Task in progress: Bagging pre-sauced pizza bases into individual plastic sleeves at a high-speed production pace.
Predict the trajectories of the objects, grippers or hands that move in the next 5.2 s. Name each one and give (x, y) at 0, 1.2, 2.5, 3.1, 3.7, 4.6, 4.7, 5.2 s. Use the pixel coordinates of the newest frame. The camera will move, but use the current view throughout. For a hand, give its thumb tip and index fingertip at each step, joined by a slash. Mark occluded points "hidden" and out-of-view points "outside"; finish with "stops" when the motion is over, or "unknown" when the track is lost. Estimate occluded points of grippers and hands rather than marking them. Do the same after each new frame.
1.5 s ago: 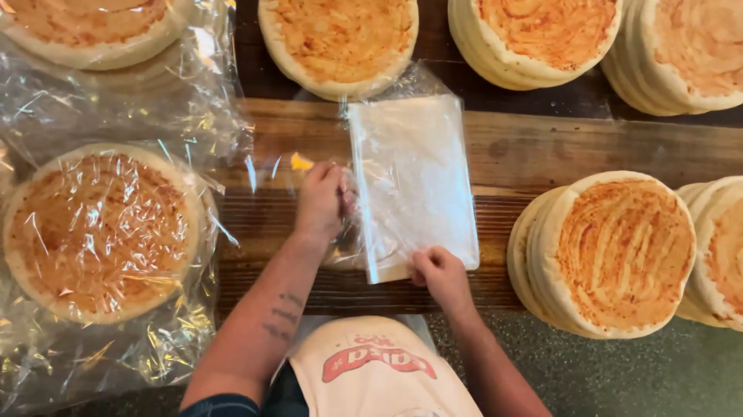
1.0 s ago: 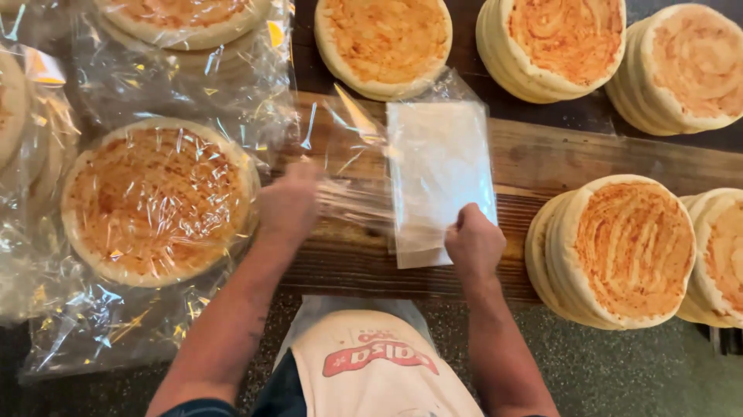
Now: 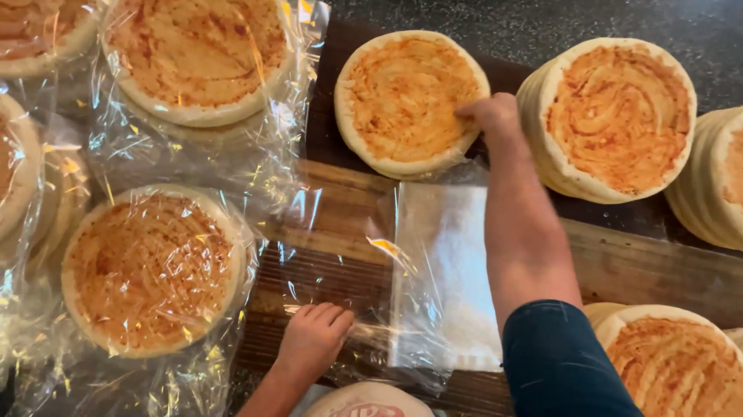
sauced pizza base: (411, 101) (361, 346) (111, 311) (132, 273) (148, 253) stops
clear plastic sleeve: (348, 272) (365, 247) (113, 346) (126, 305) (152, 289) stops
clear plastic sleeve: hidden hidden hidden hidden hidden hidden (451, 288) outside
left hand: (351, 323)/(351, 315) (329, 278)/(335, 274) (55, 416)/(44, 389) (219, 363)/(211, 326) (443, 342)/(440, 338) (397, 362)/(402, 331) (405, 361)/(408, 328) (414, 358)/(406, 304)
right hand: (455, 110)/(480, 102) (443, 318)/(455, 312) (248, 333)/(258, 305) (405, 369)/(403, 369) (424, 344)/(444, 328) (450, 342)/(459, 331) (452, 342)/(451, 345) outside

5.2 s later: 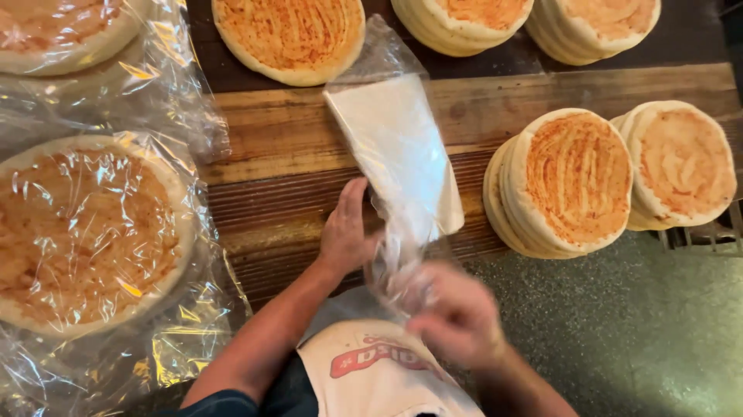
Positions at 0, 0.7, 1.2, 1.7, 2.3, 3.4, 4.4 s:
sauced pizza base with streaks: (289, 21) (289, 21) (289, 21) (289, 21) (289, 21) (289, 21) outside
clear plastic sleeve: (404, 220) (397, 173) (362, 136) (377, 111) (376, 162) (322, 135) (323, 182)
left hand: (390, 229)/(366, 183) (363, 177)/(381, 176) (356, 114)/(363, 113) (369, 108)/(380, 116) (378, 196)/(365, 190) (200, 154)/(212, 140) (341, 201)/(353, 191)
right hand: (410, 326)/(419, 325) (486, 163)/(517, 116) (420, 110)/(418, 101) (411, 76)/(412, 53) (376, 195)/(381, 200) (424, 164)/(426, 155) outside

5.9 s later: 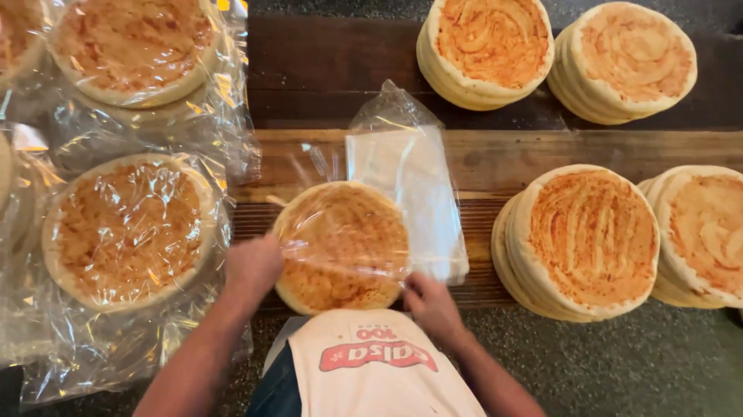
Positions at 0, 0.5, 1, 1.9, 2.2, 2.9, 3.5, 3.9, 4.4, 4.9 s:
sauced pizza base with streaks: (341, 248) (363, 255) (81, 158) (139, 223) (131, 223) (115, 227) stops
clear plastic sleeve: (345, 226) (403, 243) (93, 245) (143, 262) (141, 259) (132, 255) stops
left hand: (277, 251)/(271, 257) (236, 179)/(193, 216) outside (155, 308)/(137, 283) (158, 314)/(130, 274) (158, 313)/(127, 279) (151, 318)/(123, 283) (167, 315)/(123, 277) (165, 318)/(121, 279) (162, 319)/(120, 280)
right hand: (404, 286)/(407, 292) (627, 246)/(629, 239) (395, 279)/(385, 261) (256, 253)/(261, 236) (246, 253)/(242, 230) (236, 254)/(227, 227) (226, 250)/(222, 225) (235, 262)/(233, 232) (231, 264)/(228, 230) (228, 268)/(219, 229)

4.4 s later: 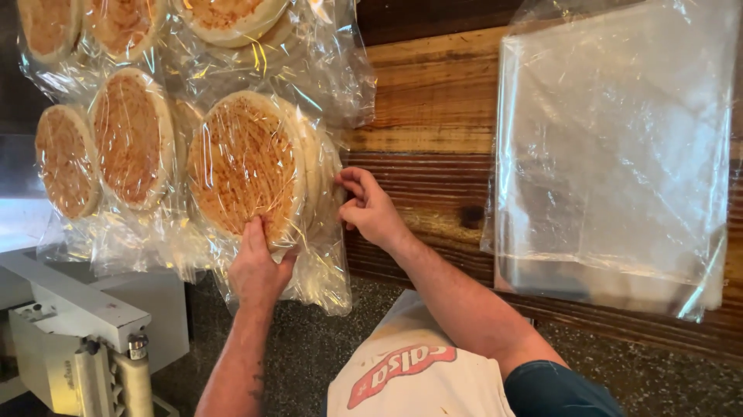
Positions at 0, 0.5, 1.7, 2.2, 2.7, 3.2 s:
left hand: (299, 252)/(259, 218) (296, 252)/(259, 218) (546, 229)/(530, 242) (561, 226)/(547, 222) (529, 267)/(525, 196) (523, 255)/(521, 187)
right hand: (344, 214)/(343, 174) (338, 222)/(332, 174) (575, 312)/(572, 296) (582, 251)/(617, 223) (573, 232)/(577, 238) (594, 237)/(589, 237)

